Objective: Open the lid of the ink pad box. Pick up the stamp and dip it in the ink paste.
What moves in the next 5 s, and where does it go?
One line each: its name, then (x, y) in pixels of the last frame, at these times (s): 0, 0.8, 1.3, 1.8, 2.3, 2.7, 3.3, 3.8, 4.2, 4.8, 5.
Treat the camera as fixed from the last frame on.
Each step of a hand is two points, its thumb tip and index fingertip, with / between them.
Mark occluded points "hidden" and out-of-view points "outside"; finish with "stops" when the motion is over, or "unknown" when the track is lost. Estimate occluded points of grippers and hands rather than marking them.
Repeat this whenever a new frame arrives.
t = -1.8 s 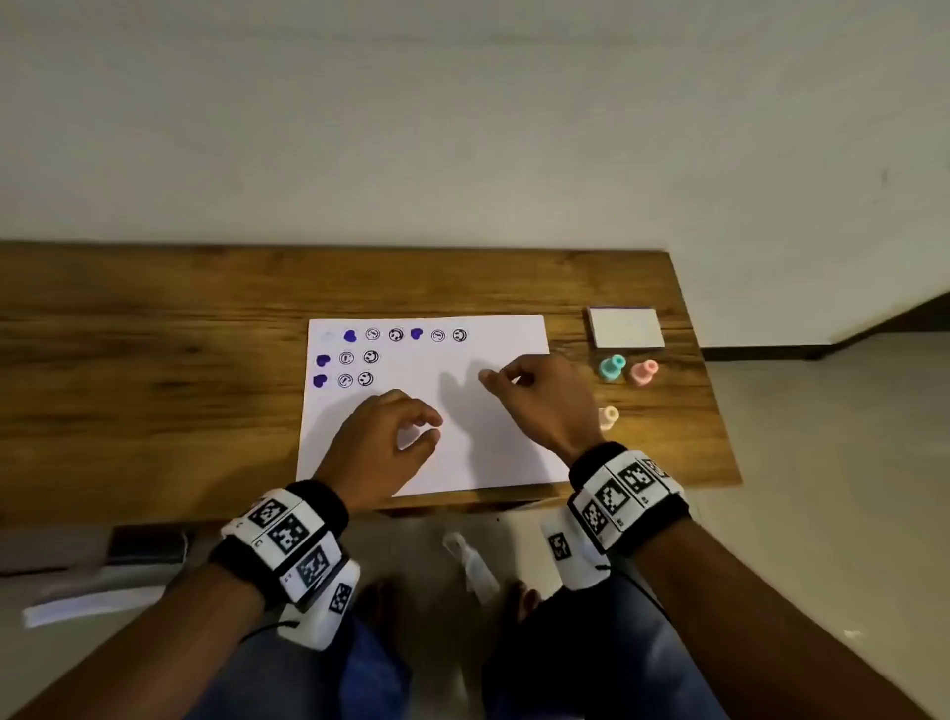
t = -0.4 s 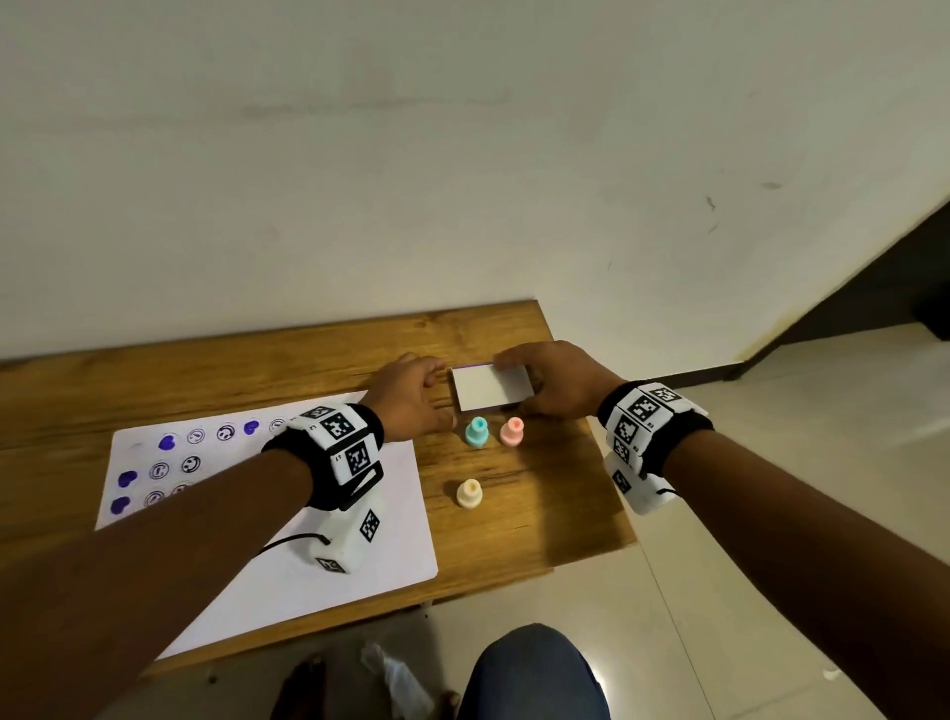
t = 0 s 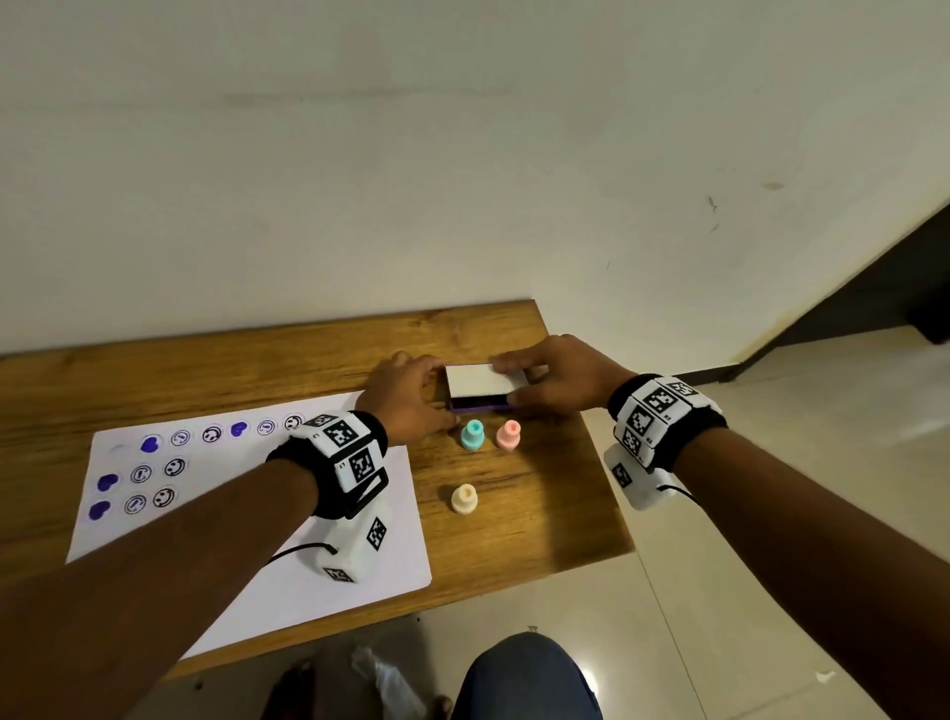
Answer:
white ink pad lid: (484, 380) (490, 338) (482, 343) stops
cream stamp: (465, 497) (465, 497) (465, 497) (463, 498) (467, 465) (483, 466) (546, 435) (547, 448) (543, 419) (481, 369) (474, 375)
cream stamp cap: hidden hidden hidden hidden (455, 475) (470, 476) (459, 469) (474, 507) (471, 518) stops
left hand: (461, 419)/(445, 362) (469, 416)/(452, 361) (439, 373)/(433, 353) (416, 495)/(420, 478) (475, 506)/(470, 444) (487, 499)/(481, 451) (476, 493)/(472, 448) (484, 521)/(483, 479) (483, 511)/(474, 462) (468, 411)/(453, 347) (472, 415)/(457, 353)
right hand: (511, 396)/(495, 362) (502, 319)/(499, 315) (503, 319)/(501, 316) (457, 502)/(455, 481) (468, 460)/(462, 458) (488, 465)/(479, 467) (558, 433)/(545, 434) (551, 447)/(548, 443) (542, 417)/(542, 410) (472, 370)/(482, 359) (464, 375)/(474, 370)

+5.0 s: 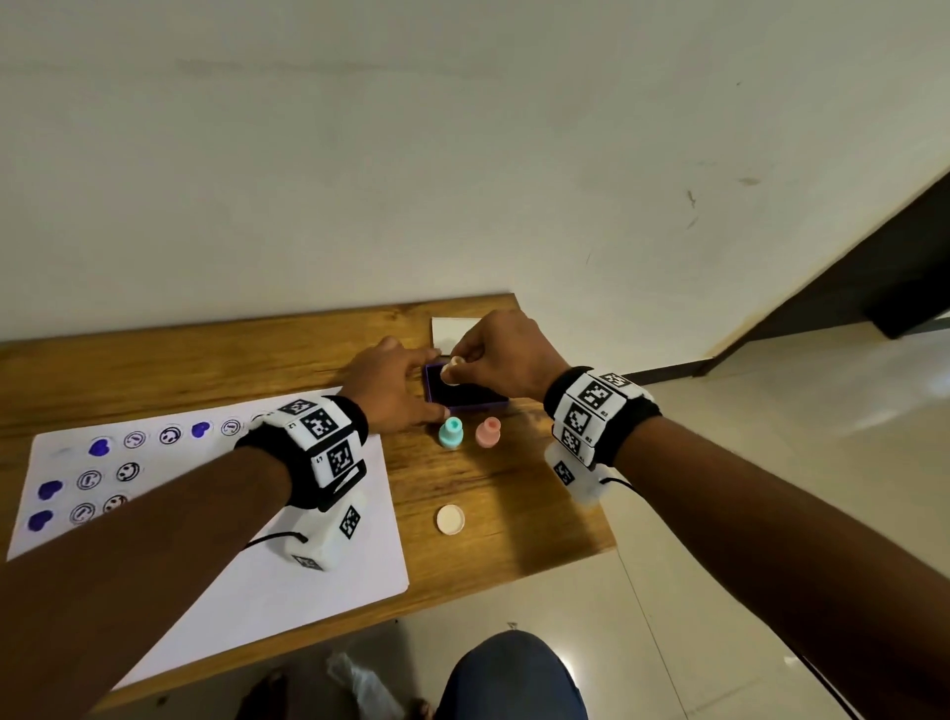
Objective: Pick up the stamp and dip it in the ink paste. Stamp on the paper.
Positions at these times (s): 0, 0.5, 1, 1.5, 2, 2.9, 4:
cream stamp: (453, 370) (444, 376) (461, 340) (507, 336) (175, 423) (30, 531) (37, 545)
left hand: (451, 412)/(436, 347) (449, 406)/(442, 351) (449, 408)/(441, 351) (406, 389)/(392, 345) outside outside/(22, 581) outside/(17, 607)
right hand: (443, 370)/(453, 364) (441, 382)/(457, 376) (456, 343)/(472, 342) (506, 333)/(513, 345) (144, 432)/(180, 432) outside/(22, 527) outside/(23, 526)

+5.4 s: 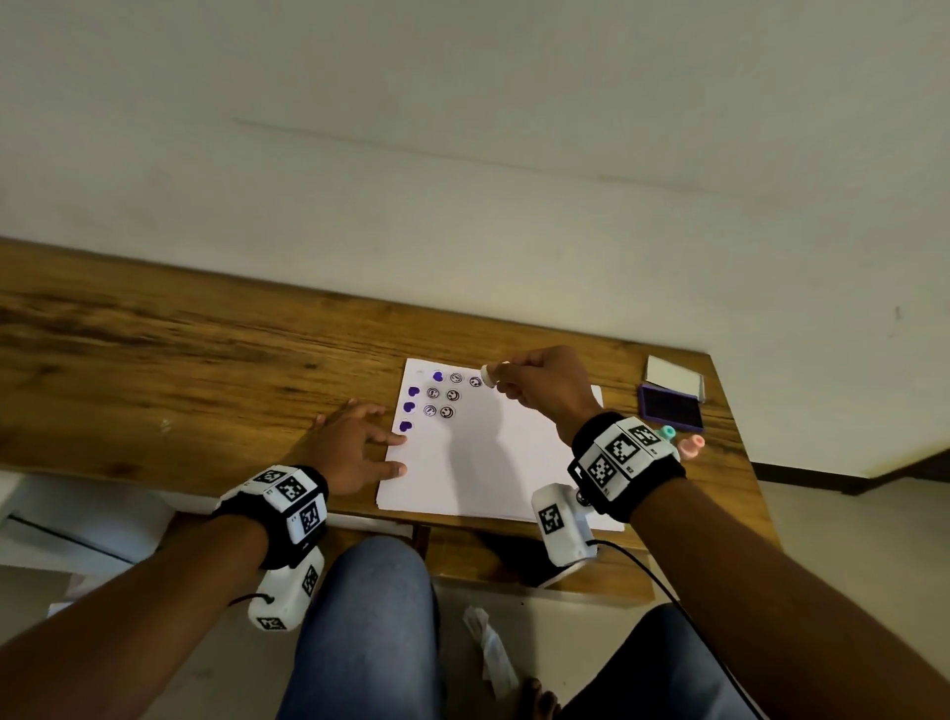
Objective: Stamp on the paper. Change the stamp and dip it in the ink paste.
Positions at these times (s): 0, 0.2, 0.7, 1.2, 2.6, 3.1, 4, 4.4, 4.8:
cream stamp: (493, 374) (512, 369) (603, 368) (715, 441) (661, 491) stops
teal stamp: (668, 432) (668, 432) (668, 432) (668, 432) (668, 432) (668, 432) (661, 424) (688, 430) (740, 422)
left hand: (406, 472)/(406, 444) (411, 467)/(405, 443) (433, 413)/(440, 404) (645, 477)/(647, 448) (659, 510)/(655, 488) (658, 508)/(662, 473) (658, 451)/(649, 416) (686, 445)/(681, 417) (671, 449)/(666, 423)
right hand: (490, 370)/(496, 383) (512, 365)/(522, 381) (602, 365)/(607, 378) (712, 441)/(716, 436) (658, 485)/(652, 480) (659, 481)/(658, 481) (669, 417)/(667, 415) (688, 431)/(678, 424) (745, 426)/(736, 415)

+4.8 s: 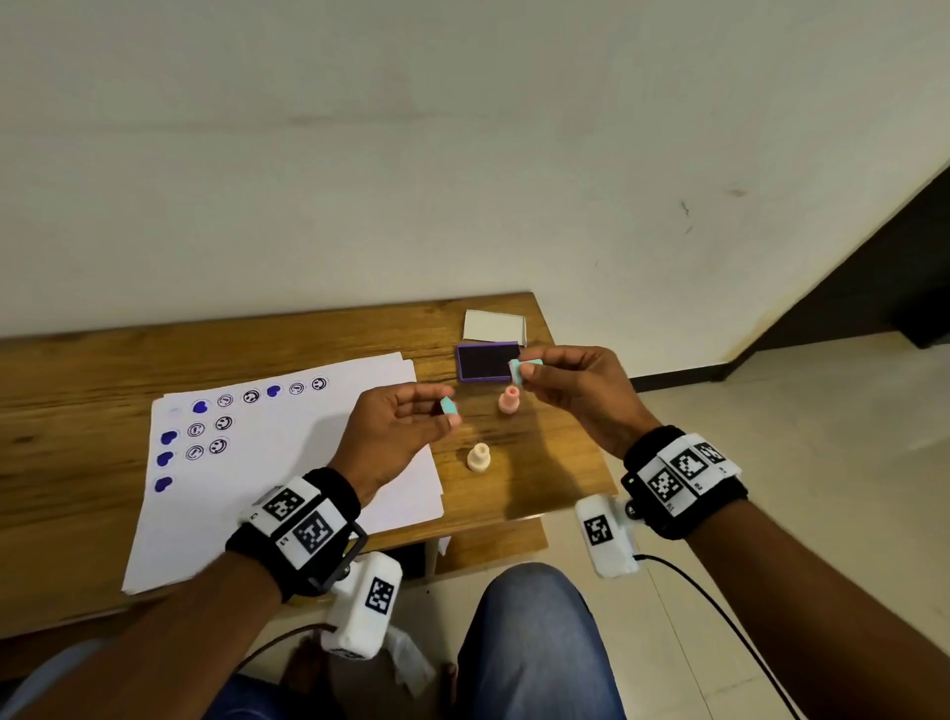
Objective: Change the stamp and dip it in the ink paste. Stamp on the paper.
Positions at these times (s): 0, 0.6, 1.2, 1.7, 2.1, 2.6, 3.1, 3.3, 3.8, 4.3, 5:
teal stamp: (524, 368) (530, 397) (498, 337) (481, 345) (479, 353) (480, 354) (480, 353) (497, 302) (477, 300) (237, 422) (167, 466)
teal stamp cap: (448, 407) (458, 434) stops
left hand: (455, 419)/(451, 391) (464, 445)/(459, 413) (460, 374)/(454, 335) (478, 380)/(470, 333) (476, 380)/(473, 337) (476, 382)/(469, 342) (478, 384)/(472, 344) (478, 385)/(470, 338) (378, 344)/(371, 322) (130, 508)/(118, 454) (135, 539)/(139, 468)
right hand: (526, 372)/(520, 361) (523, 402)/(523, 383) (493, 344)/(493, 323) (479, 354)/(484, 335) (479, 353)/(481, 348) (482, 351)/(484, 345) (480, 351)/(479, 339) (502, 300)/(504, 289) (488, 302)/(489, 292) (241, 418)/(245, 409) (159, 463)/(171, 449)

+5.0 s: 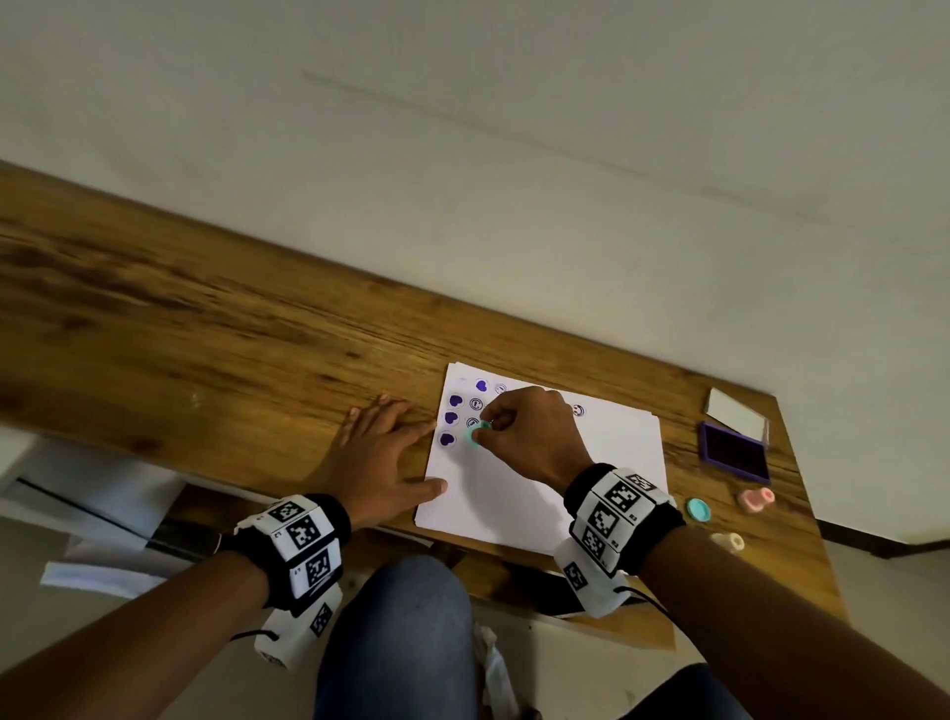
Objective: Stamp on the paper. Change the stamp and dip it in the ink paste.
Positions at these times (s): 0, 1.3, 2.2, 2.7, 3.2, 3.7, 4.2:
teal stamp: (479, 432) (474, 444) (483, 428) (551, 415) (645, 413) (775, 496) (734, 506)
left hand: (443, 483)/(433, 418) (447, 483)/(437, 420) (447, 480)/(439, 420) (451, 483)/(439, 422) (463, 433)/(459, 405) (696, 493)/(693, 467) (710, 532)/(706, 493)
right hand: (475, 427)/(479, 418) (464, 442)/(475, 433) (477, 419)/(490, 414) (549, 407)/(560, 404) (645, 409)/(656, 404) (765, 500)/(779, 483) (731, 505)/(739, 495)

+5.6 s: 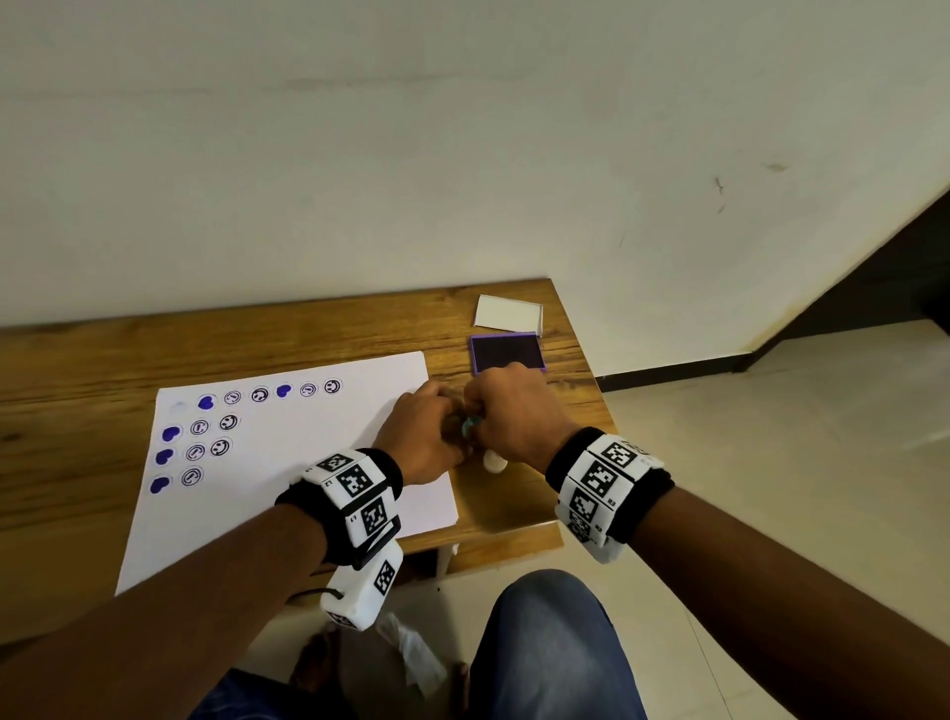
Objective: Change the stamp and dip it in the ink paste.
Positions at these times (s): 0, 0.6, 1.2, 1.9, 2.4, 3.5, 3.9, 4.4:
teal stamp: (468, 428) (488, 413) stops
pink stamp: hidden hidden (534, 381) (548, 423) (590, 423) (554, 412) (535, 342) (512, 339)
pink stamp cap: hidden hidden (520, 385) (524, 418) (471, 451) stops
left hand: (470, 445)/(472, 412) (477, 438)/(470, 409) (496, 423)/(495, 383) (538, 440)/(532, 406) (480, 467)/(480, 439) (472, 432)/(467, 398) (472, 377)/(467, 336) (491, 382)/(485, 333)
right hand: (469, 418)/(469, 414) (491, 386)/(502, 361) (519, 383)/(527, 373) (559, 410)/(547, 396) (588, 414)/(583, 404) (542, 415)/(547, 392) (525, 341)/(532, 326) (504, 338)/(509, 321)

